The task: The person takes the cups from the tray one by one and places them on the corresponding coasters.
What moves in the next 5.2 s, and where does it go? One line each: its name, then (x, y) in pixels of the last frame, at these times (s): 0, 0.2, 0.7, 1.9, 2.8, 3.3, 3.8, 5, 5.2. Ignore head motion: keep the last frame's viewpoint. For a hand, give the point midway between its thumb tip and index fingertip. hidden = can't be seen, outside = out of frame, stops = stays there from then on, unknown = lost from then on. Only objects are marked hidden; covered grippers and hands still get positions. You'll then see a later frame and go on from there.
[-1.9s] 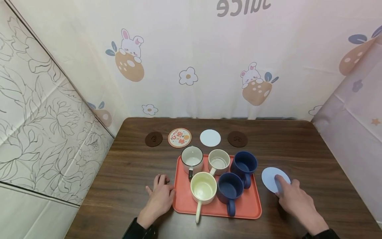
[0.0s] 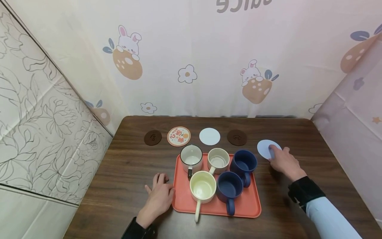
light blue round coaster: (269, 149) (269, 148) (268, 143) (266, 139) stops
left hand: (180, 192) (180, 192) (180, 192) (180, 192) (179, 189) (194, 175) (196, 177) (189, 177) (189, 177)
right hand: (278, 155) (276, 152) (275, 147) (271, 147) (260, 188) stops

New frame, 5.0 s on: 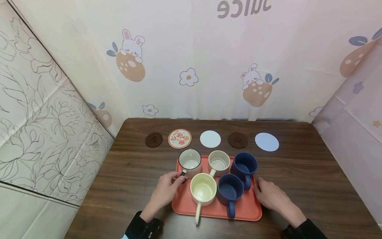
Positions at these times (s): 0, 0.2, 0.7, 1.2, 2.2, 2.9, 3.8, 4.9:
white mug with black rim and handle: (190, 163) (191, 163) (191, 163) (190, 163) (168, 151) (157, 143) (151, 135) (151, 134)
left hand: (190, 179) (189, 179) (191, 178) (190, 178) (170, 164) (160, 155) (154, 145) (153, 143)

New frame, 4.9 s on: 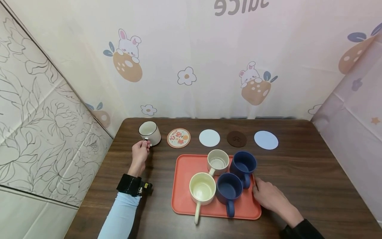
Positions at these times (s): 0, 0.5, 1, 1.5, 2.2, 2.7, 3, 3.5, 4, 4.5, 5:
left hand: (152, 143) (153, 142) (153, 142) (153, 142) (145, 144) (190, 199) (202, 219) (210, 220) (202, 216) stops

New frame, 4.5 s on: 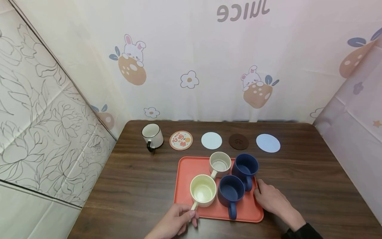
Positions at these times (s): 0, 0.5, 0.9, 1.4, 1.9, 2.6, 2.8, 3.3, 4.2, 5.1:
pale yellow mug: (204, 191) (203, 191) (199, 187) (192, 180) (185, 169) (180, 157) (179, 154) (180, 149) (178, 141) (180, 136)
left hand: (202, 218) (202, 216) (200, 213) (195, 204) (189, 192) (184, 176) (184, 173) (184, 166) (182, 156) (184, 150)

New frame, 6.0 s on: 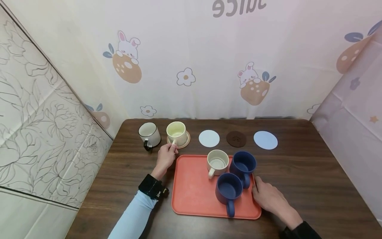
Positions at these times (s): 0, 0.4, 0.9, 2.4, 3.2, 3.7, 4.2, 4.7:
small cream cup: (218, 163) (218, 163) (218, 163) (217, 163) (217, 163) (217, 164) (216, 162) (212, 152)
left hand: (181, 147) (181, 147) (194, 154) (217, 176) (217, 176) (217, 177) (217, 175) (216, 166)

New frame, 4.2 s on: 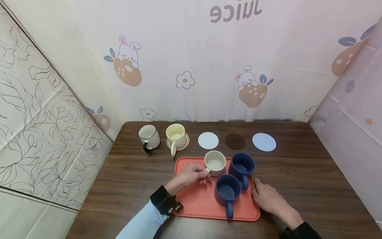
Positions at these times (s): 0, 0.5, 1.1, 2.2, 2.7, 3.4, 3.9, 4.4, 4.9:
small cream cup: (215, 163) (211, 154) (209, 146) (208, 137) stops
left hand: (216, 176) (214, 167) (215, 158) (217, 147) (218, 146) (218, 145) (218, 144) (205, 151) (182, 183)

